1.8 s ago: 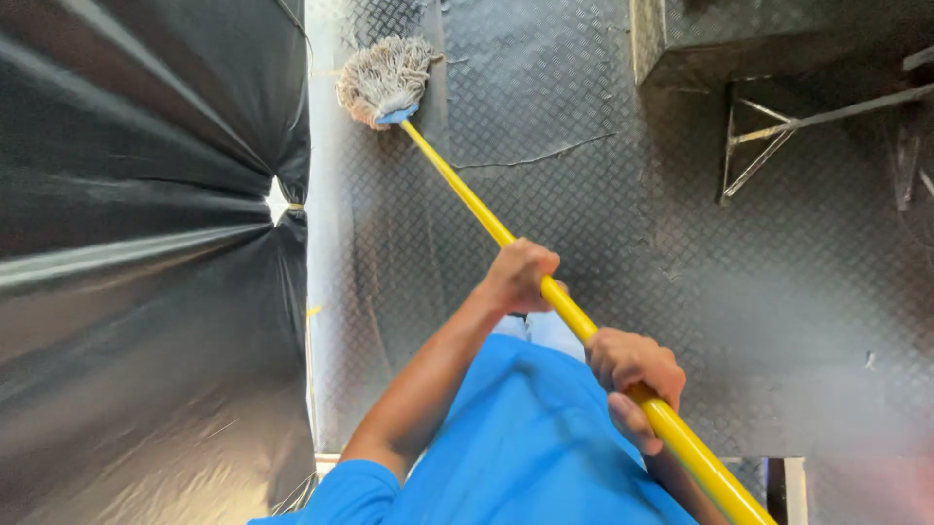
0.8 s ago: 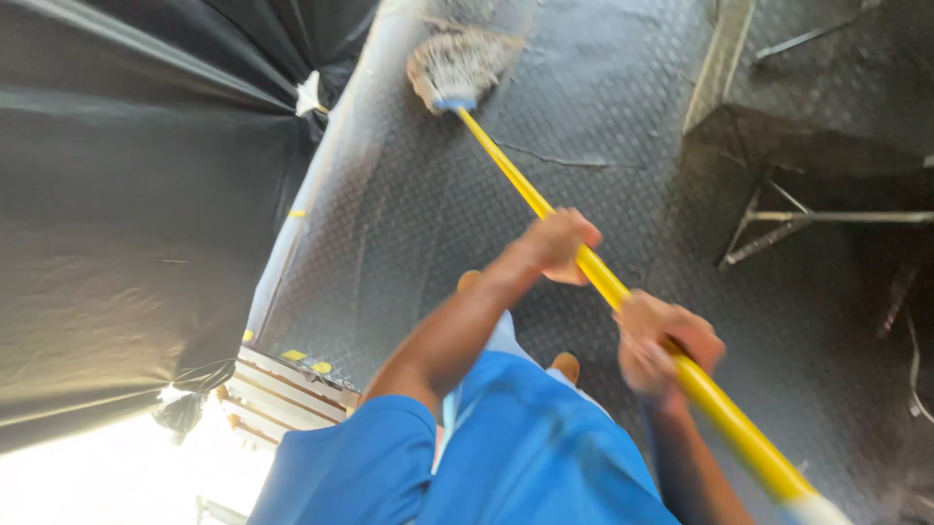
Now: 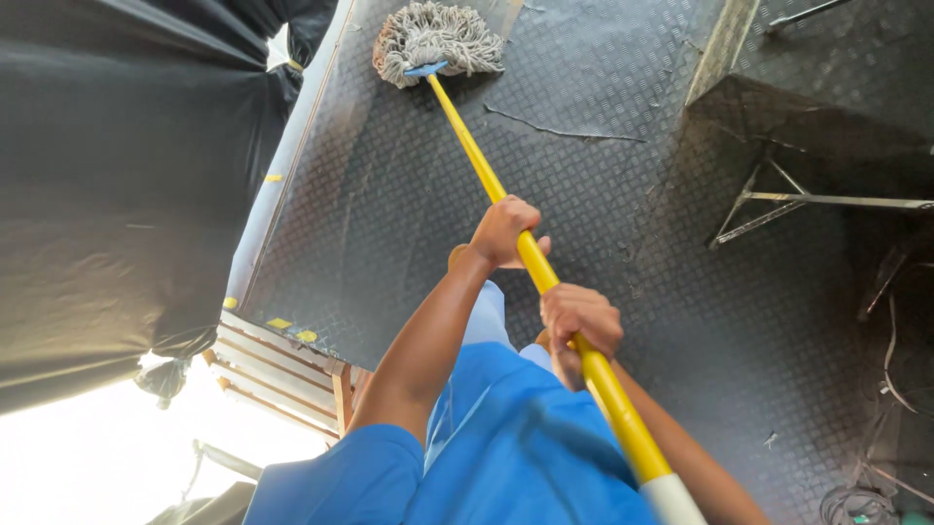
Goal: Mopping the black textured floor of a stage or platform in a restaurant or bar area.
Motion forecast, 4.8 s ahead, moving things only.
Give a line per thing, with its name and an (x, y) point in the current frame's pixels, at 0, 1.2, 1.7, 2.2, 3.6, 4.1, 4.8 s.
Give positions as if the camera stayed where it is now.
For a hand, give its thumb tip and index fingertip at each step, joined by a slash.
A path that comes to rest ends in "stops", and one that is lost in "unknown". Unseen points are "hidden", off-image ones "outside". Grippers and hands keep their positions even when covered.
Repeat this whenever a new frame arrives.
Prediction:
string mop with yellow handle: (486, 175) (444, 166) (486, 233) (389, 137) (307, 406) (374, 311) (325, 281)
left hand: (548, 246)/(521, 237) (513, 235)/(483, 239) (533, 320)/(513, 309) (447, 221)/(429, 217) (371, 486)/(353, 473) (410, 374)/(396, 364) (411, 347)/(387, 340)
right hand: (545, 341)/(557, 350) (484, 345)/(505, 362) (521, 456)/(539, 460) (378, 289)/(396, 307) outside outside outside

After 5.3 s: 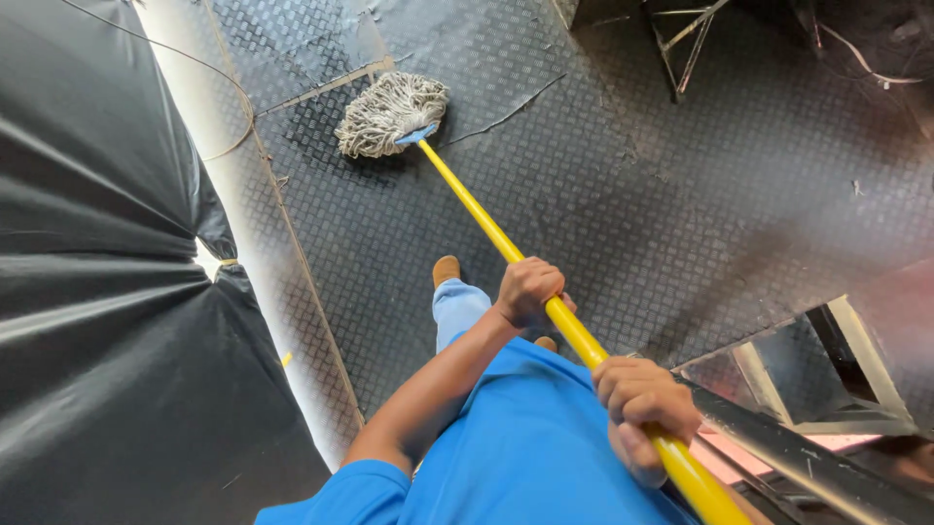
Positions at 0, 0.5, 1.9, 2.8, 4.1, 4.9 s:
string mop with yellow handle: (498, 238) (468, 167) (452, 193) (273, 73) outside outside
left hand: (571, 296)/(554, 296) (539, 232)/(524, 235) (518, 240)/(497, 240) (388, 120)/(364, 122) outside outside
right hand: (620, 436)/(633, 431) (570, 336)/(585, 331) (531, 336)/(546, 343) (280, 188)/(308, 181) outside outside

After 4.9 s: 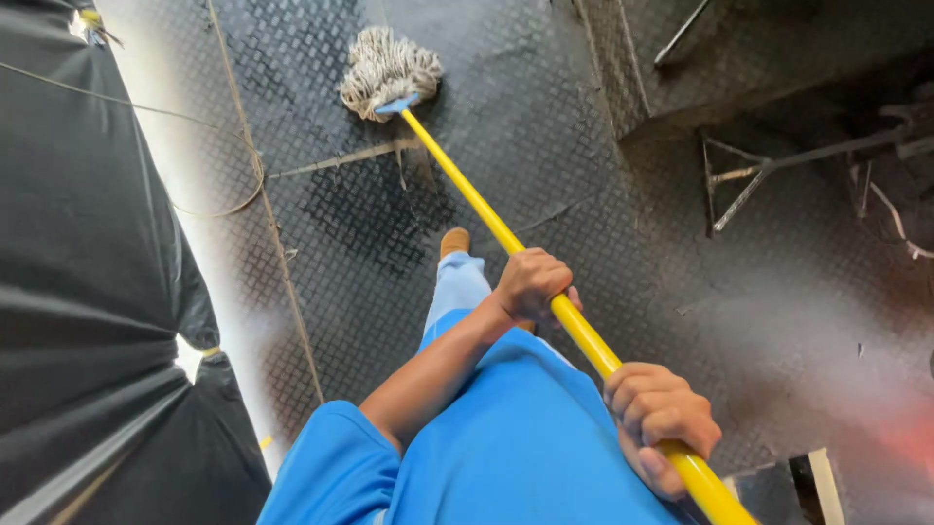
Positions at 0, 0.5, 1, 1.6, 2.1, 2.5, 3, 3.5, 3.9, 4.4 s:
string mop with yellow handle: (496, 227) (477, 208) (369, 115) (370, 16) (478, 262) (481, 361) (473, 140) (473, 58) (452, 158) (329, 399)
left hand: (577, 293)/(556, 294) (545, 263)/(528, 260) (415, 184)/(404, 179) (417, 105)/(406, 101) (537, 320)/(517, 315) (542, 399)/(525, 400) (522, 212)/(501, 211) (526, 145)/(509, 139) (523, 230)/(506, 216) (430, 435)/(410, 431)
right hand: (646, 457)/(650, 445) (596, 381)/(603, 378) (393, 238)/(415, 249) (402, 112)/(425, 131) outside outside (502, 317)/(514, 335) (528, 164)/(538, 186) (489, 357)/(502, 360) outside

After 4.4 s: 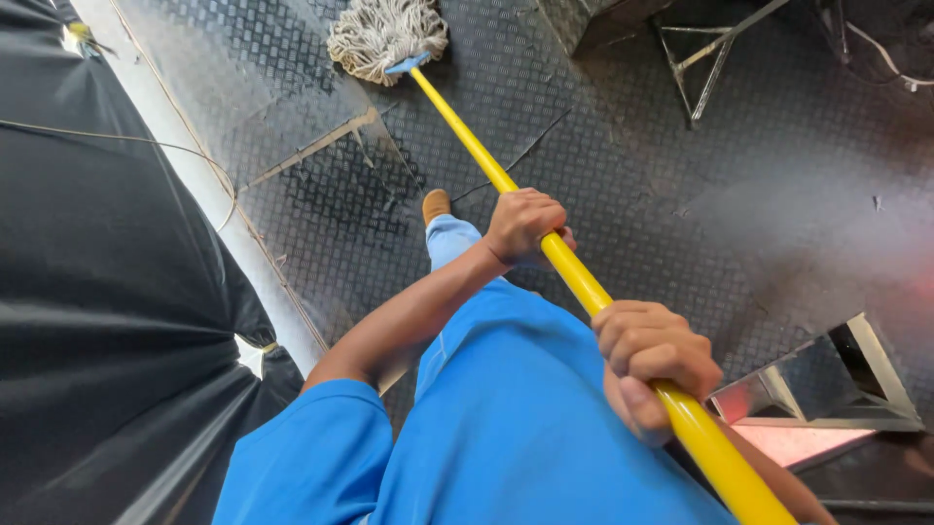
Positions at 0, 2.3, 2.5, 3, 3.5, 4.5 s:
string mop with yellow handle: (493, 171) (609, 20) outside outside outside outside
left hand: (571, 227)/(552, 230) (632, 96)/(621, 91) (622, 30)/(609, 25) outside (616, 22)/(593, 9) (612, 89)/(578, 85)
right hand: (623, 382)/(635, 384) (660, 149)/(672, 161) (659, 61)/(675, 63) outside (666, 12)/(685, 7) (613, 138)/(630, 149)

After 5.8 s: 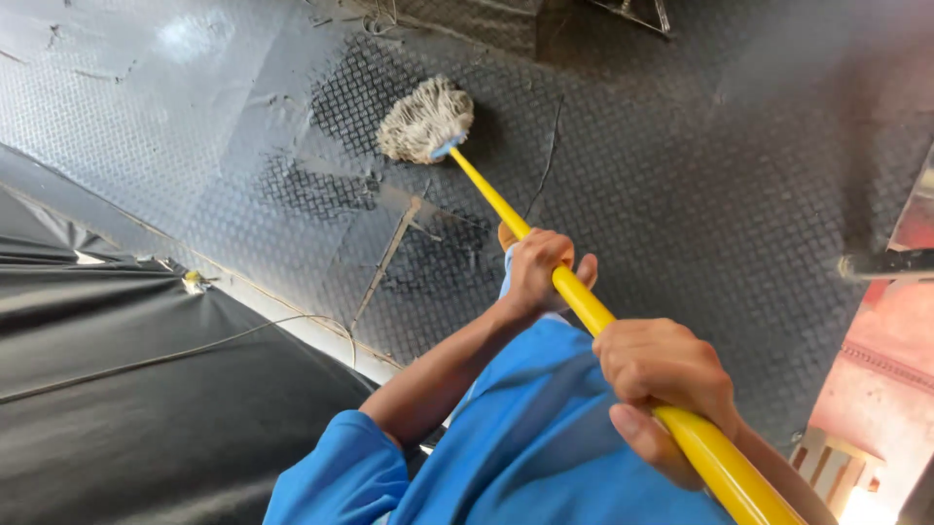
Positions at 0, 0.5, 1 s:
string mop with yellow handle: (509, 216) (513, 169) (487, 114)
left hand: (584, 263)/(557, 272) (566, 238)/(548, 238) (524, 178)/(506, 177)
right hand: (608, 419)/(640, 418) (591, 319)/(611, 321) (533, 218)/(541, 232)

